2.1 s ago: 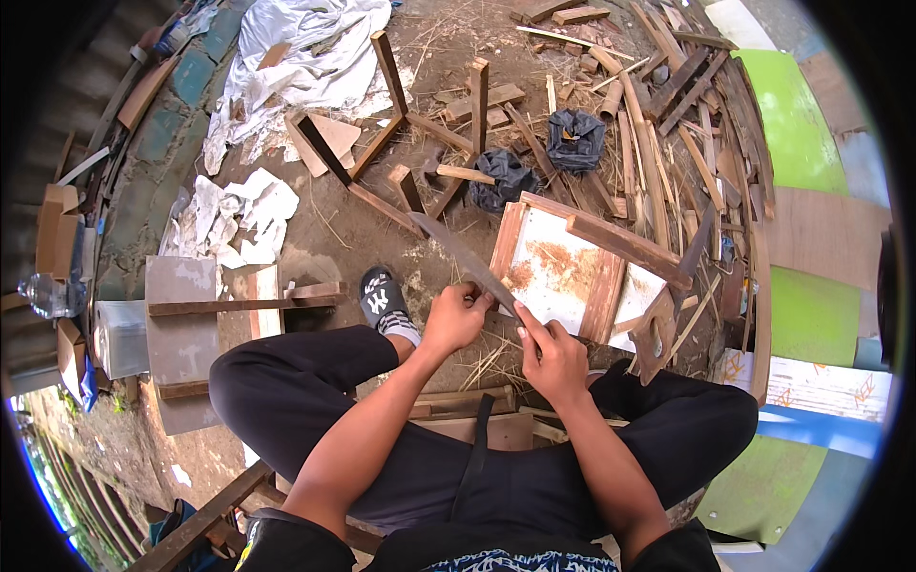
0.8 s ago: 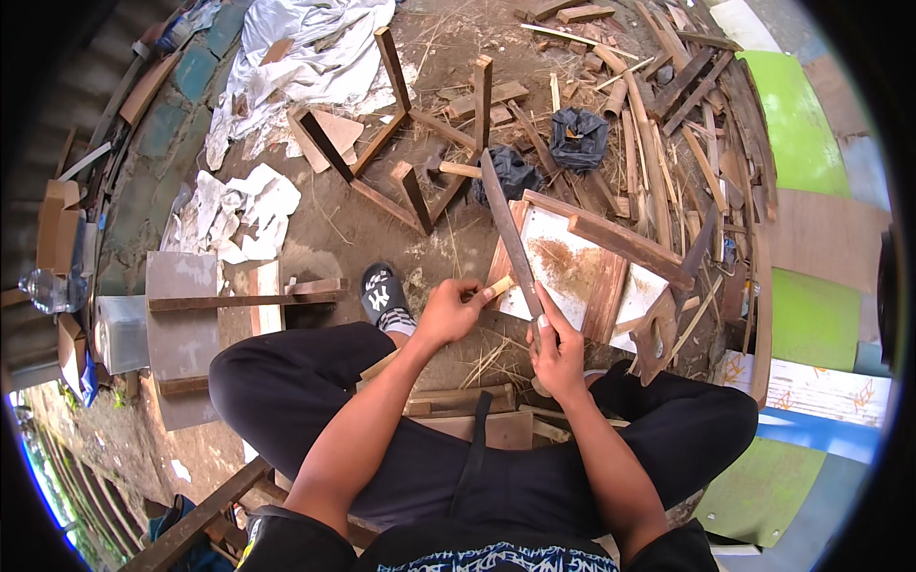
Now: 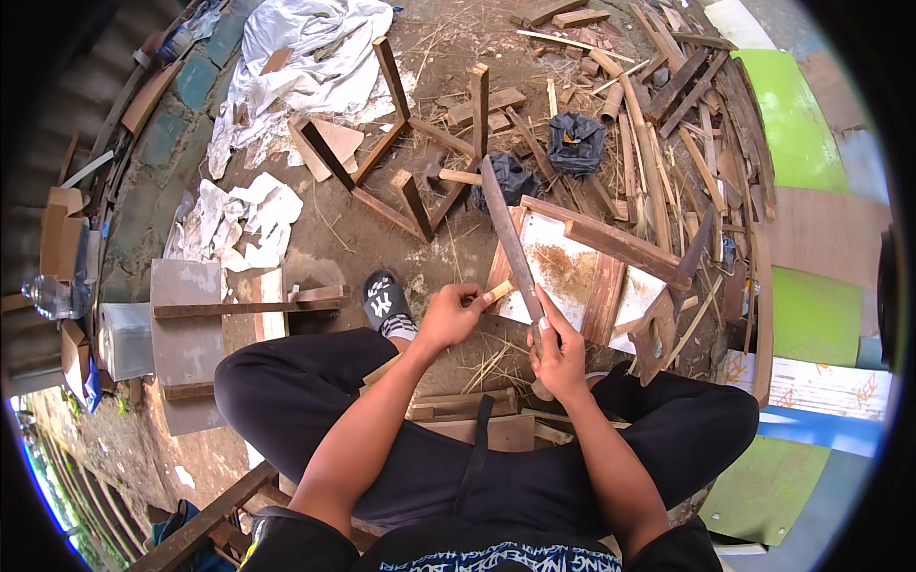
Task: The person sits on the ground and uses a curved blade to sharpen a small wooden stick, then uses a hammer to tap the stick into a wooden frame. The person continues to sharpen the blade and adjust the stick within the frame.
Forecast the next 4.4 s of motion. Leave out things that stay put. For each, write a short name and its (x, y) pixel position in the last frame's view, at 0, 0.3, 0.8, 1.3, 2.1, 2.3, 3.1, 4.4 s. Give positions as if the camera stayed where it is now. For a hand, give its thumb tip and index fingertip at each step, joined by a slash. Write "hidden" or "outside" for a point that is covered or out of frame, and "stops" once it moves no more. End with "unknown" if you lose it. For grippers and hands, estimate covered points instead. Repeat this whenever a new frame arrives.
long curved machete: (521, 272) (522, 273) (515, 288) (514, 289) (506, 276) (496, 292) (501, 291) (518, 288)
right hand: (544, 320)/(536, 287) (543, 321)/(536, 289) (537, 324)/(530, 293) (537, 323)/(527, 293) (536, 338)/(530, 303) (533, 345)/(523, 315) (531, 344)/(523, 314) (537, 327)/(528, 305)

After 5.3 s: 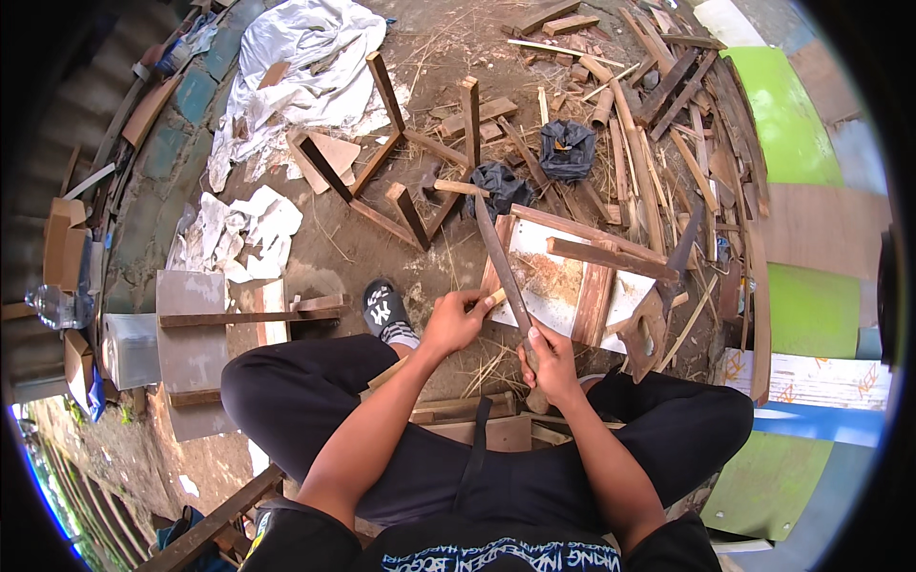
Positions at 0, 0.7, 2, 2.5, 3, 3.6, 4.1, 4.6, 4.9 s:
long curved machete: (514, 296) (519, 286) (512, 297) (495, 297) (489, 294) (500, 295) (530, 274) (538, 286) (549, 310)
thin pale wooden stick: (437, 339) (440, 339) (437, 340) (440, 342) (440, 341) (445, 337) (435, 287) (472, 261) (497, 265)
left hand: (491, 297)/(485, 307) (490, 298)/(483, 305) (492, 298)/(486, 305) (487, 304)/(483, 303) (485, 303)/(482, 303) (492, 300)/(484, 306) (469, 222)/(460, 278) (507, 190)/(495, 257) (530, 191)/(521, 264)
right hand: (532, 328)/(519, 312) (536, 328)/(524, 310) (527, 337)/(513, 323) (528, 348)/(519, 317) (526, 346)/(517, 317) (531, 341)/(524, 312) (548, 324)/(549, 298) (540, 321)/(548, 293) (557, 315)/(559, 293)

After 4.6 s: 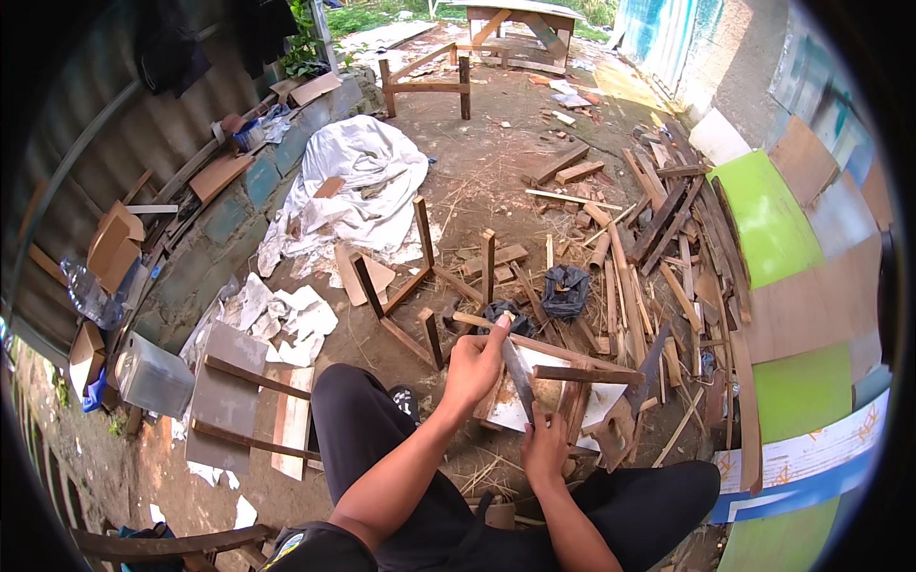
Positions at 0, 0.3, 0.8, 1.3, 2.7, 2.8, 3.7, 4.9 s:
long curved machete: (525, 398) (530, 409) (541, 388) (541, 388) (504, 401) (507, 401) (504, 399) (504, 418)
thin pale wooden stick: (474, 368) (490, 370) (544, 416) (536, 435) (437, 423) (440, 423) (437, 426) (435, 444)
left hand: (502, 319)/(490, 367) (516, 320)/(508, 372) (599, 389)/(577, 410) (599, 420)/(586, 427) (488, 405)/(483, 400) stops
right hand: (527, 429)/(535, 406) (537, 417)/(540, 401) (606, 412)/(620, 387) (619, 415)/(617, 412) (521, 441)/(522, 412) (524, 443)/(523, 413) (520, 435)/(519, 406) (524, 459)/(520, 435)

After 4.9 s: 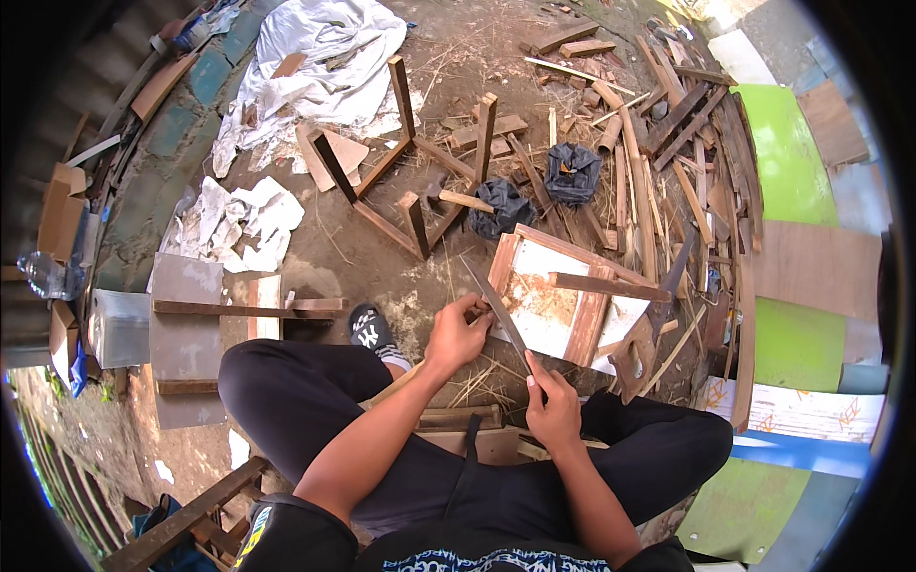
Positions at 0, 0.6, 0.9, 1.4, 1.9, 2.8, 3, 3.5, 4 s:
long curved machete: (515, 339) (495, 315) (542, 304) (523, 331) (524, 340) (542, 301) (544, 318) (543, 311) (537, 314)
thin pale wooden stick: (428, 359) (436, 346) (451, 340) (436, 343) (434, 345) (441, 341) (446, 331) (438, 340) (436, 329)
left hand: (491, 315)/(485, 312) (481, 313)/(478, 311) (491, 308)/(487, 303) (490, 309)/(484, 299) (487, 312)/(482, 305) (494, 307)/(483, 298) (496, 298)/(481, 301) (485, 291)/(465, 318) (479, 273)/(466, 313)
right hand: (532, 381)/(529, 351) (514, 363)/(510, 329) (549, 348)/(553, 318) (540, 369)/(535, 340) (540, 386)/(539, 351) (550, 350)/(551, 318) (552, 354)/(555, 327) (545, 354)/(556, 329) (537, 358)/(547, 335)

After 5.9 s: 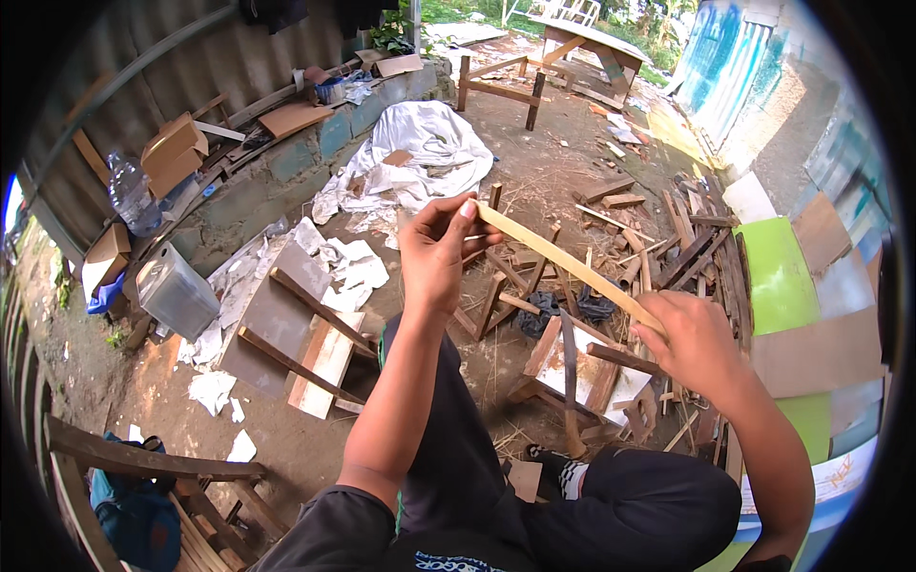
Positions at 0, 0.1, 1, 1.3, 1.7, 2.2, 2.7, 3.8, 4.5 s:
long curved machete: (571, 379) (571, 379) (563, 368) (578, 355) (574, 344) (560, 301) hidden hidden hidden
thin pale wooden stick: (568, 260) (545, 244) (510, 286) (499, 261) (463, 216) (468, 207) (470, 299) (456, 317) (456, 318)
left hand: (470, 202)/(474, 198) (441, 190)/(445, 185) (429, 265)/(430, 264) (404, 258)/(405, 258) (378, 230)/(376, 231) (429, 188)/(431, 189) (403, 228)/(405, 231) (431, 308)/(430, 314) (433, 308)/(433, 313)
right hand: (639, 334)/(645, 310) (625, 314)/(631, 291) (549, 392)/(570, 394) (570, 386)/(590, 377) (580, 299)/(587, 305) (499, 227)/(503, 223) (477, 305)/(474, 310) (462, 322)/(461, 323) (462, 325)/(461, 326)

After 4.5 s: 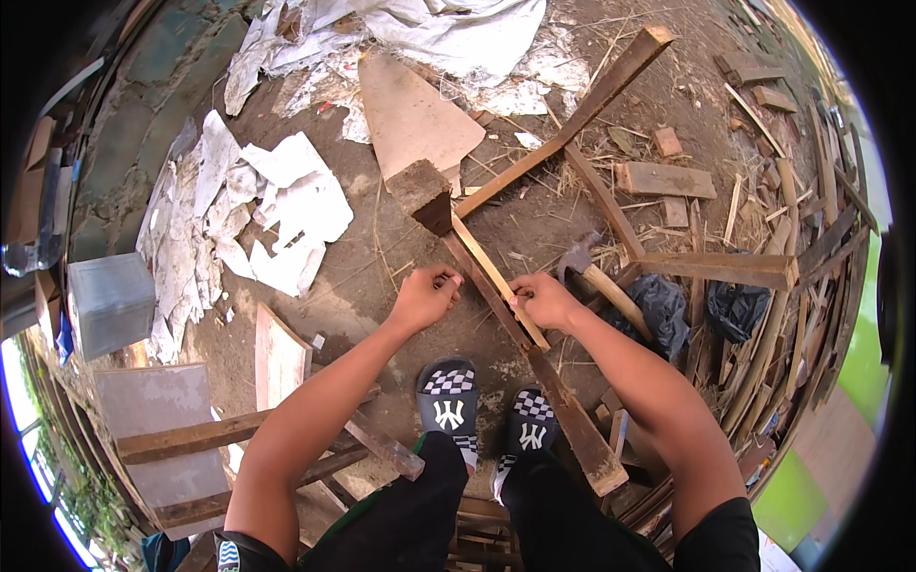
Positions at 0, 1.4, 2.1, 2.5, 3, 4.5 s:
left hand: (457, 280)/(457, 282) (473, 315)/(502, 274) (473, 314)/(498, 269) (463, 308)/(487, 265) (466, 306)/(488, 262) (461, 305)/(501, 271)
right hand: (511, 302)/(508, 293) (507, 305)/(506, 299) (508, 304)/(507, 296) (510, 306)/(513, 300) (512, 300)/(521, 298) (526, 325)/(531, 319)

